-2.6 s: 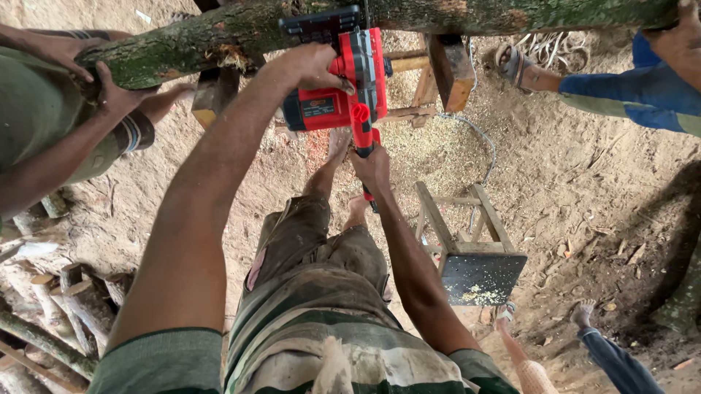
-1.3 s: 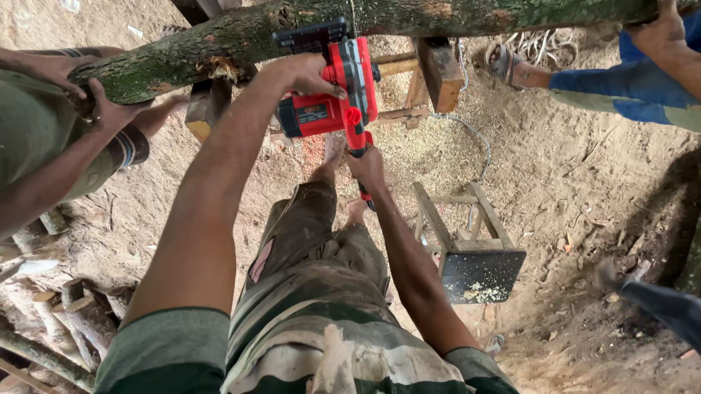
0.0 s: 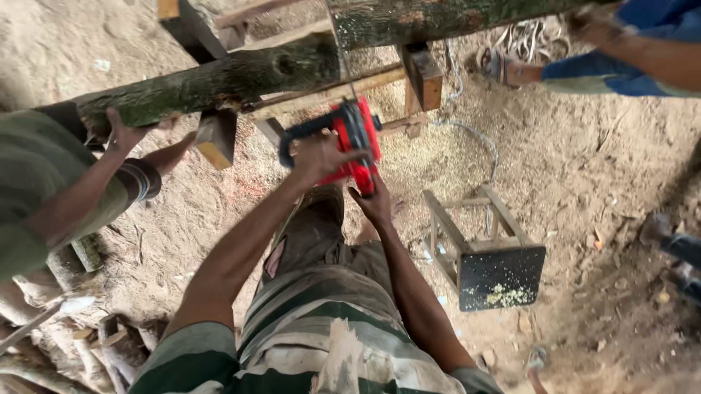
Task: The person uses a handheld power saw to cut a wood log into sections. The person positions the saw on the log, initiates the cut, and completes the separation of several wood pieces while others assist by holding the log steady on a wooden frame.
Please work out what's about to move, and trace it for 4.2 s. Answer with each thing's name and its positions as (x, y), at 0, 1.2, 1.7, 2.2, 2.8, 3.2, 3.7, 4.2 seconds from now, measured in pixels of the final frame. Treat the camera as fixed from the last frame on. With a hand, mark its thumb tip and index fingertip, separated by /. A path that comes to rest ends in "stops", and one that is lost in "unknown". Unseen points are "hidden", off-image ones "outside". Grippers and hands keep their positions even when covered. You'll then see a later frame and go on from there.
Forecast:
red and black electric chainsaw: (350, 138) (395, 240) (392, 251) (388, 253) (374, 255) (375, 259) (372, 253) (373, 251)
left hand: (365, 156)/(334, 155) (400, 265)/(381, 247) (392, 268)/(380, 251) (389, 262)/(378, 251) (381, 263)/(366, 260) (381, 264)/(370, 256) stops
right hand: (350, 186)/(365, 172) (394, 284)/(408, 264) (387, 289)/(403, 267) (392, 294)/(402, 269) (383, 288)/(395, 261) (387, 289)/(396, 263) (391, 286)/(400, 263) (391, 288)/(401, 268)

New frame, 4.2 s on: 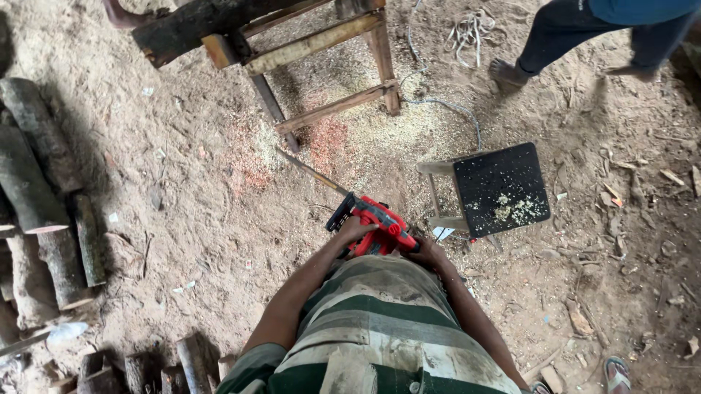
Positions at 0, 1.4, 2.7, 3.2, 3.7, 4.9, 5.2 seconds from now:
red and black electric chainsaw: (375, 221) (384, 141) (380, 105) (386, 91) (380, 68) (366, 39) (367, 37)
left hand: (382, 225)/(372, 228) (393, 147)/(373, 148) (394, 107)/(374, 106) (396, 94)/(369, 91) (392, 64)/(365, 66) (380, 35)/(357, 33) (379, 33)/(356, 23)
right hand: (398, 254)/(407, 239) (394, 195)/(403, 181) (387, 160)/(395, 144) (393, 145)/(400, 137) (388, 124)/(397, 112) (374, 90)/(379, 81) (371, 90)/(375, 82)

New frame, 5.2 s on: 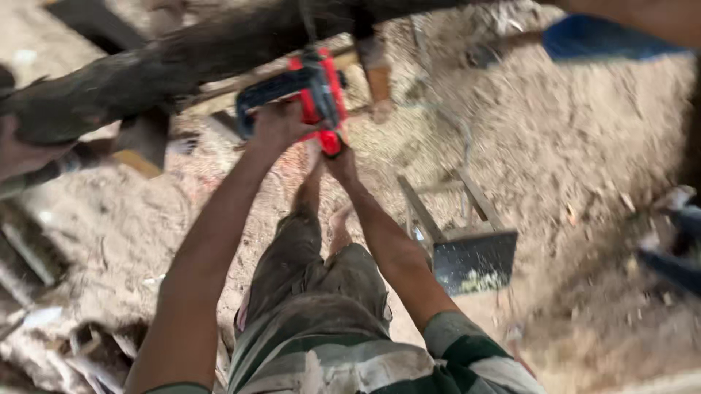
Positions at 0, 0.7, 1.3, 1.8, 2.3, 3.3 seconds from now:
red and black electric chainsaw: (317, 94) (314, 88) (337, 93) (329, 97) (328, 101) (337, 119)
left hand: (329, 128)/(298, 97) (323, 116)/(288, 101) (344, 125)/(313, 101) (337, 127)/(303, 105) (336, 124)/(302, 102) (334, 142)/(304, 124)
right hand: (321, 152)/(327, 139) (326, 157)/(333, 149) (335, 146)/(342, 144) (334, 159)/(342, 152) (335, 160)/(342, 151) (333, 165)/(346, 152)

